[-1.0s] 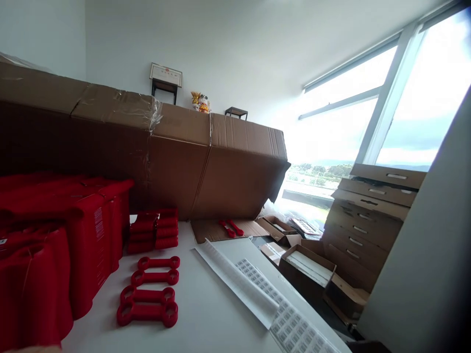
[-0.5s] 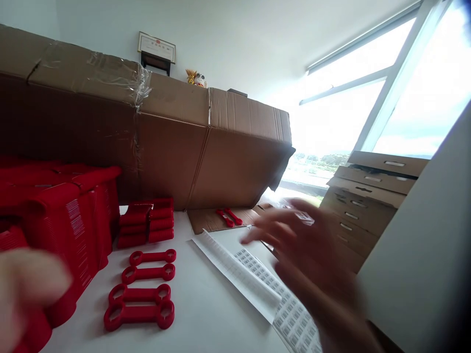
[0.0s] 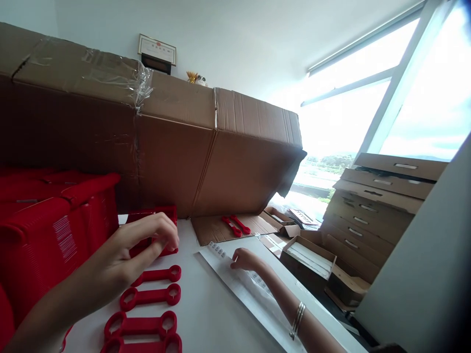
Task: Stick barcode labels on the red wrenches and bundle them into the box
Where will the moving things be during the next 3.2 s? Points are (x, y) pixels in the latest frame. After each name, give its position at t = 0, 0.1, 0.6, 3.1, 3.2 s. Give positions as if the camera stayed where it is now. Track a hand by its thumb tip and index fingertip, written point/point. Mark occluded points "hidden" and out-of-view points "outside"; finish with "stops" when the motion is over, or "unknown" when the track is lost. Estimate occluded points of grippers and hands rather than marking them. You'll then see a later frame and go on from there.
curled white barcode label sheet: (244, 291) (244, 292) (196, 265) (216, 175) (210, 182)
left hand: (169, 241)/(172, 256) (178, 242)/(178, 251) (182, 242)/(170, 256) unknown
right hand: (227, 260)/(231, 261) (226, 258)/(229, 259) (203, 233)/(201, 242) (206, 220)/(207, 214) (203, 223)/(204, 217)

